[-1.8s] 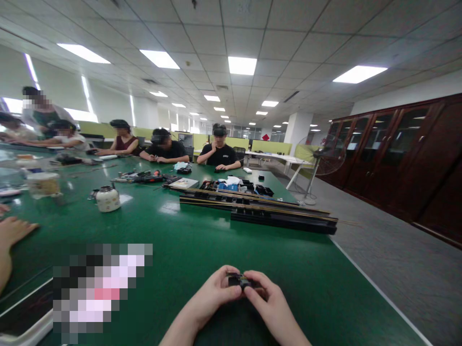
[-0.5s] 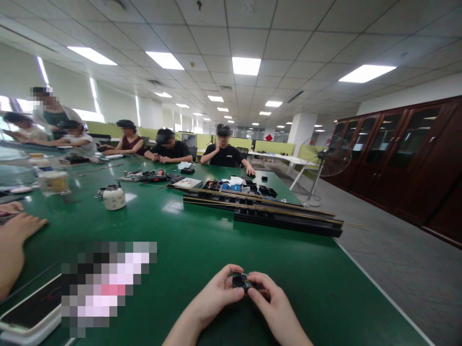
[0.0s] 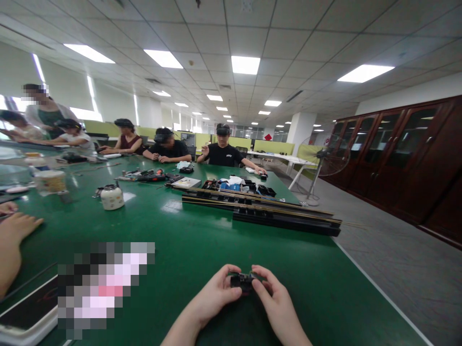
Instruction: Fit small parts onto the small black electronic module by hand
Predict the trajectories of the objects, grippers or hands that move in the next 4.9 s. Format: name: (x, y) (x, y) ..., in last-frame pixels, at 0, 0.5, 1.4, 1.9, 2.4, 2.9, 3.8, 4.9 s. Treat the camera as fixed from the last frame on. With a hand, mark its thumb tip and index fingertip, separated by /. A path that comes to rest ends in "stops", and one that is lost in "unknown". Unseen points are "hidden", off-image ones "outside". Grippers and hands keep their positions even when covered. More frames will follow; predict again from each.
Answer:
tiny metallic circuit part: (253, 277) (280, 261) (272, 269) (249, 278) (247, 287) (248, 282) (243, 282) (243, 288)
left hand: (245, 294)/(242, 274) (242, 292)/(239, 271) (245, 299)/(243, 274) (247, 303)/(246, 277) (250, 301)/(246, 278) (248, 291)/(245, 274) (232, 265)/(246, 264) (236, 267)/(247, 274)
right hand: (254, 278)/(251, 272) (280, 264)/(281, 256) (271, 270)/(270, 262) (253, 282)/(249, 270) (253, 293)/(245, 286) (251, 294)/(246, 279) (252, 290)/(248, 269) (247, 298)/(240, 283)

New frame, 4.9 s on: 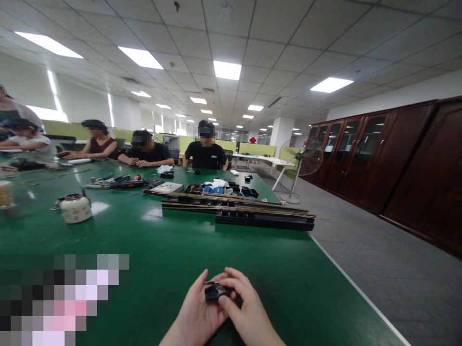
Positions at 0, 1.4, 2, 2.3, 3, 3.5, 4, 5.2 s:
small black electronic module: (217, 292) (213, 286) (212, 288) (212, 289) (215, 291) (216, 295) (216, 294) (227, 277)
tiny metallic circuit part: (221, 290) (243, 270) (252, 263) (252, 264) (223, 287) (219, 292) (219, 292) (227, 275)
left hand: (214, 271)/(225, 276) (208, 266)/(221, 275) (208, 266)/(219, 276) (208, 265)/(219, 276) (211, 269)/(218, 280) (211, 270)/(220, 279) (209, 268)/(219, 278) (224, 281)/(221, 268)
right hand: (224, 301)/(218, 286) (240, 274)/(243, 263) (249, 266)/(252, 258) (249, 265)/(250, 259) (223, 294)/(220, 283) (222, 306)/(217, 293) (223, 306)/(214, 291) (231, 283)/(234, 267)

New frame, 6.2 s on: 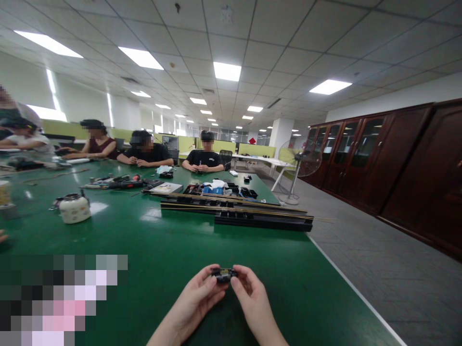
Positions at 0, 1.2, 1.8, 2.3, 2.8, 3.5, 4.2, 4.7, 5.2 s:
small black electronic module: (224, 275) (222, 283) (219, 280) (214, 274) (214, 276) (210, 279) (202, 289) (205, 294) (205, 292)
tiny metallic circuit part: (224, 273) (227, 285) (230, 312) (231, 308) (232, 303) (234, 295) (236, 288) (218, 277) (211, 290)
left hand: (219, 277)/(217, 267) (223, 291)/(223, 271) (221, 287)/(219, 271) (216, 282)/(211, 268) (216, 284)/(210, 268) (213, 287)/(205, 270) (203, 298)/(199, 279) (202, 302)/(202, 284) (205, 300)/(206, 282)
right hand: (232, 277)/(232, 269) (228, 290)/(224, 277) (228, 283)/(223, 285) (237, 320)/(237, 310) (237, 310)/(225, 301) (232, 296)/(229, 302) (237, 288)/(234, 280) (221, 282)/(215, 270) (215, 296)/(208, 289)

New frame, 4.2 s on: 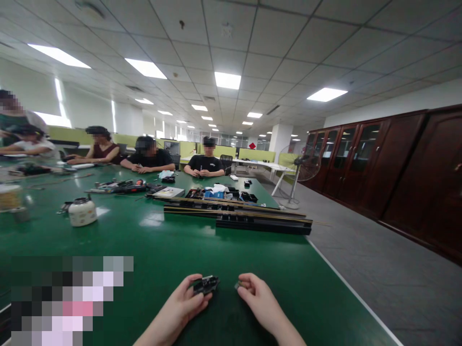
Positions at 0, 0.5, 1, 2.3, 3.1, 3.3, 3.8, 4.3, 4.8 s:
tiny metallic circuit part: (238, 285) (221, 273) (214, 285) (211, 285) stops
left hand: (207, 293)/(202, 278) (207, 296)/(206, 281) (209, 295)/(209, 280) (206, 293)/(208, 276) (211, 301)/(211, 286) (211, 306)/(209, 284) (210, 305)/(210, 283) (208, 307)/(209, 283) (210, 301)/(210, 280)
right hand: (239, 286)/(235, 279) (223, 279)/(218, 268) (218, 292)/(212, 285) (217, 295)/(215, 277) (216, 294)/(213, 280) (215, 294)/(211, 286) (214, 299)/(210, 287) (214, 296)/(208, 289) (215, 295)/(209, 288)

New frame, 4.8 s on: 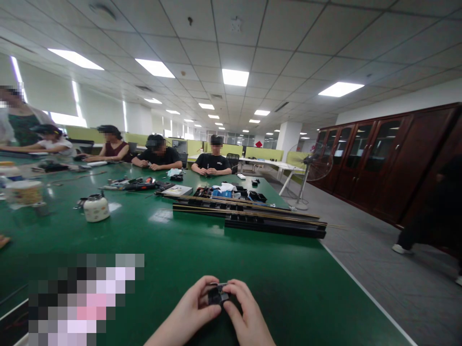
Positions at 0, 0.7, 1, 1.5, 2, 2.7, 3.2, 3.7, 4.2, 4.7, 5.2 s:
small black electronic module: (219, 294) (220, 294) (219, 293) (214, 289) (214, 286) (216, 296) (215, 296) (214, 297) (215, 293) (220, 292) (221, 292)
tiny metallic circuit part: (223, 295) (225, 293) (224, 292) (251, 273) (263, 268) (220, 292) (219, 293) (219, 294) (219, 293) (221, 292) (223, 291)
left hand: (223, 309)/(222, 285) (223, 308)/(222, 284) (222, 308)/(223, 286) (218, 302)/(216, 283) (217, 297)/(215, 282) (219, 312)/(219, 291) (221, 310)/(220, 292) (221, 308)/(220, 293) (218, 306)/(218, 289) (220, 307)/(220, 281) (222, 305)/(220, 280)
right hand: (228, 302)/(221, 293) (228, 298)/(222, 289) (227, 297)/(222, 288) (253, 276)/(251, 266) (264, 272)/(265, 261) (228, 301)/(222, 293) (225, 300)/(220, 297) (221, 304)/(217, 301) (225, 309)/(222, 286) (228, 298)/(226, 282) (230, 297)/(229, 279)

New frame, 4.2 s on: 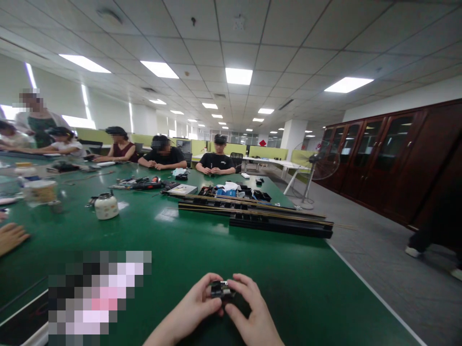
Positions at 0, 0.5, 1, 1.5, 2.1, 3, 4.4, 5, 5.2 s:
tiny metallic circuit part: (225, 289) (227, 289) (229, 288) (230, 292) (251, 275) (266, 269) (228, 288) stops
right hand: (231, 306)/(228, 284) (234, 295)/(232, 279) (236, 294)/(235, 277) (231, 298)/(228, 288) (252, 278)/(251, 268) (266, 275)/(268, 264) (236, 299)/(235, 275) (238, 293)/(238, 274) (238, 292)/(238, 274)

